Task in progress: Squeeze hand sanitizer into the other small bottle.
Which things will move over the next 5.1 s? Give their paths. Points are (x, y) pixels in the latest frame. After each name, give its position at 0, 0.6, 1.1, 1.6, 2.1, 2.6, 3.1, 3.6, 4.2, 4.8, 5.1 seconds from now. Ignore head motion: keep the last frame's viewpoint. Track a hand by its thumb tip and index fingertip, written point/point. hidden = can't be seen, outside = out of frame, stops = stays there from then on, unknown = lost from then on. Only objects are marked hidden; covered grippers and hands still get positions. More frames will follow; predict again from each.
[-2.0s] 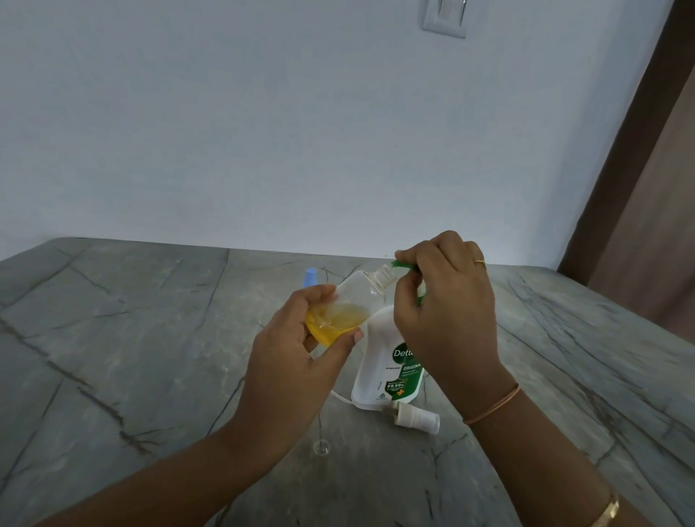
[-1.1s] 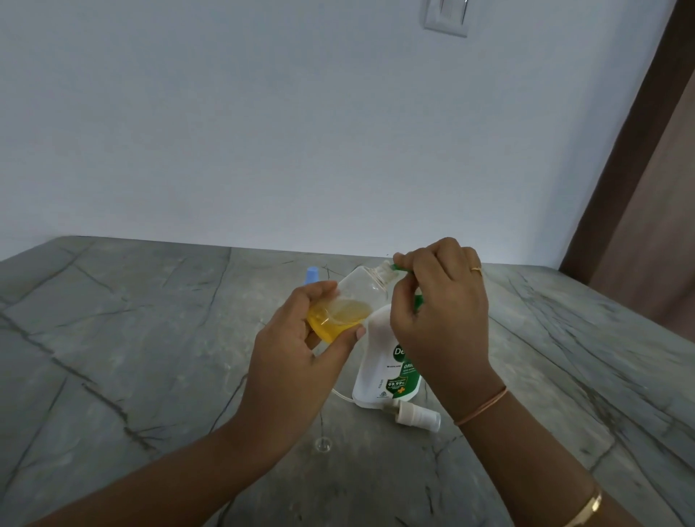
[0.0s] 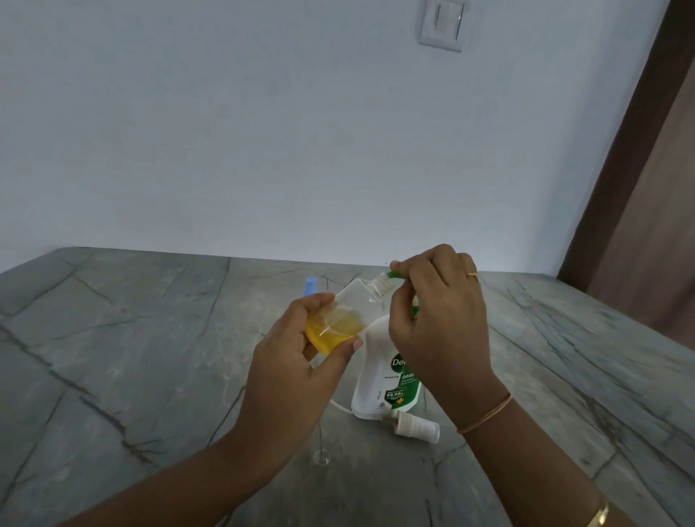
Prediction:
left hand: (364, 345)/(338, 298) (365, 347)/(339, 300) (365, 348)/(339, 298) (364, 346)/(338, 299) (366, 349)/(340, 300) (366, 348)/(340, 299) (367, 349)/(339, 301) (368, 349)/(339, 301) (371, 354)/(347, 313) stops

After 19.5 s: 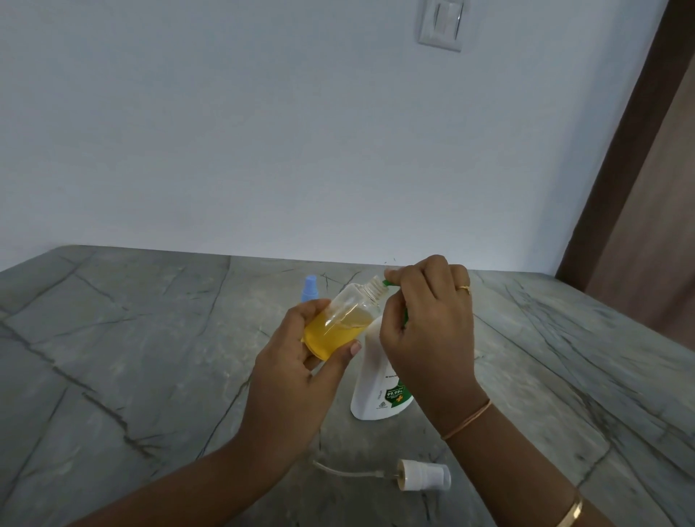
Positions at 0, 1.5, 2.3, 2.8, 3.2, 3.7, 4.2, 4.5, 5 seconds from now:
left hand: (362, 349)/(335, 303) (367, 351)/(339, 308) (365, 350)/(340, 316) stops

